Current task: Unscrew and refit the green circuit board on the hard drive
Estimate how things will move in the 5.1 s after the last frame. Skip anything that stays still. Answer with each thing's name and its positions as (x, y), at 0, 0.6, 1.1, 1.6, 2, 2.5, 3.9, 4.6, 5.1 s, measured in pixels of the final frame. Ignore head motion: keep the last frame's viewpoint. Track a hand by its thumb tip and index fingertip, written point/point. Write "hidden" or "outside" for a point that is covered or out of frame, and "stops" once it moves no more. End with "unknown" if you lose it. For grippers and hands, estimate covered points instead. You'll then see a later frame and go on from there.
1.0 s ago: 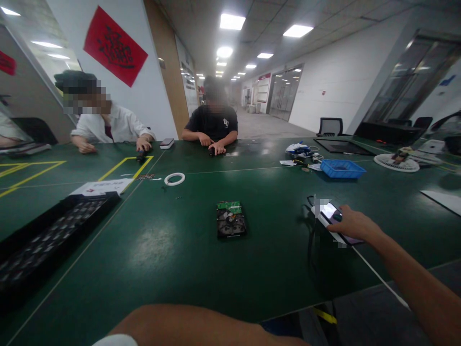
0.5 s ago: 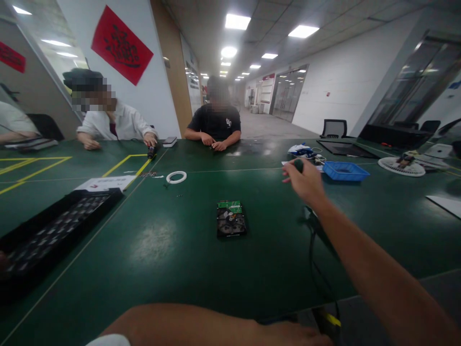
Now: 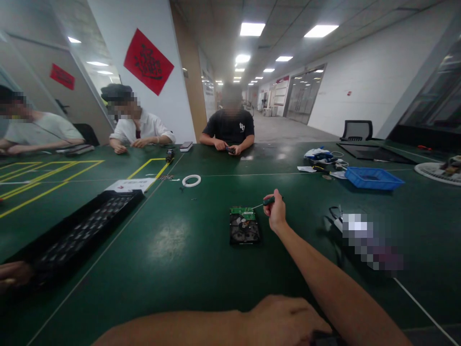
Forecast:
green-handled screwdriver: (267, 202) (269, 200) (277, 199) (274, 198) (274, 200) (279, 202) (267, 196) (261, 198) (261, 199)
left hand: outside/(336, 338) (264, 243)/(245, 213) (247, 237)/(236, 210) (231, 197)/(229, 193) (233, 201)/(233, 204) (237, 208)/(232, 210) (237, 210)/(233, 208) (241, 213)/(237, 210) (241, 214)/(237, 210)
right hand: (276, 192)/(266, 200) (281, 190)/(272, 196) (271, 195)/(272, 195) (269, 197)/(281, 189) (270, 197)/(281, 190) (273, 199)/(286, 191) (263, 199)/(270, 184) (257, 203)/(266, 188) (258, 203)/(266, 188)

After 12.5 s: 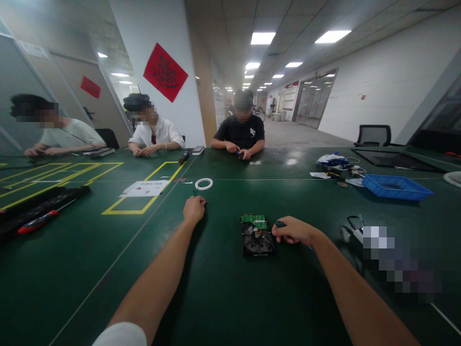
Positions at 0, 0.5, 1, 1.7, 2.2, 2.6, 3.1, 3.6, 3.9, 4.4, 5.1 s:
green-handled screwdriver: (279, 225) (278, 225) (278, 225) (277, 225) (272, 222) (268, 224) stops
left hand: (203, 202)/(204, 202) (204, 202)/(203, 203) (200, 202)/(201, 202) (199, 199)/(200, 199) (207, 197)/(206, 195) (249, 215)/(252, 213) (251, 217)/(255, 216) (251, 218)/(254, 215) (248, 213)/(251, 212) (251, 218)/(253, 218) (251, 216)/(252, 218)
right hand: (273, 233)/(274, 233) (273, 233)/(271, 229) (272, 233)/(271, 227) (272, 231)/(269, 226) (268, 227)/(266, 216) (262, 229)/(258, 219) stops

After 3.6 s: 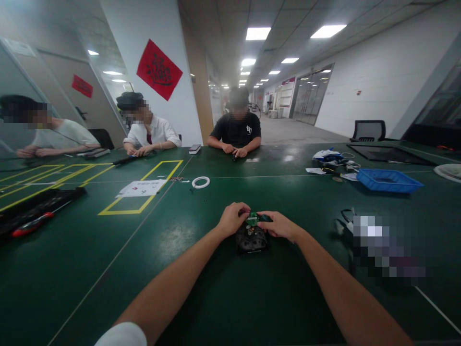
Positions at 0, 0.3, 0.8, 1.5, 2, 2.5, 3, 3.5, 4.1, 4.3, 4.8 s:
green-handled screwdriver: (264, 218) (264, 218) (264, 218) (264, 219) (264, 218) (264, 218) (263, 218) (264, 217) (275, 209) (281, 199) (276, 199)
left hand: (247, 214)/(250, 211) (244, 209)/(247, 208) (247, 214)/(250, 214) (248, 212)/(249, 214) (247, 212)/(248, 213) (248, 212)/(248, 214) (247, 211)/(248, 213) (246, 218)/(247, 216) (267, 256)/(259, 224) (253, 257)/(258, 227) (259, 252)/(258, 226)
right hand: (257, 224)/(255, 214) (258, 224)/(256, 214) (259, 224)/(256, 213) (258, 225)/(255, 214) (258, 225)/(256, 213) (257, 225)/(256, 214) (258, 225)/(256, 214) (258, 221)/(256, 214) (273, 202)/(275, 195) (274, 199)/(285, 191) (274, 203)/(279, 190)

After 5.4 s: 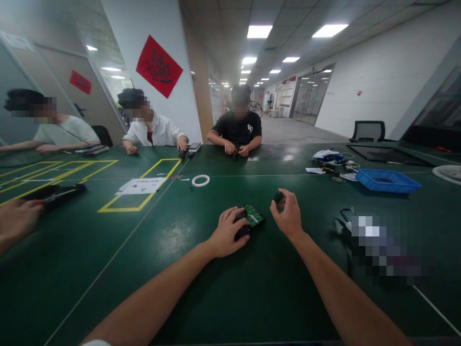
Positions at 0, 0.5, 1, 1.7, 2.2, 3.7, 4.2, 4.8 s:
green-handled screwdriver: (277, 198) (271, 200) stops
right hand: (274, 201)/(280, 188) (267, 203)/(274, 190) (267, 203)/(273, 190) (268, 202)/(272, 189) (267, 201)/(272, 186) (265, 204)/(266, 188) (274, 199)/(268, 191) (276, 195)/(270, 194)

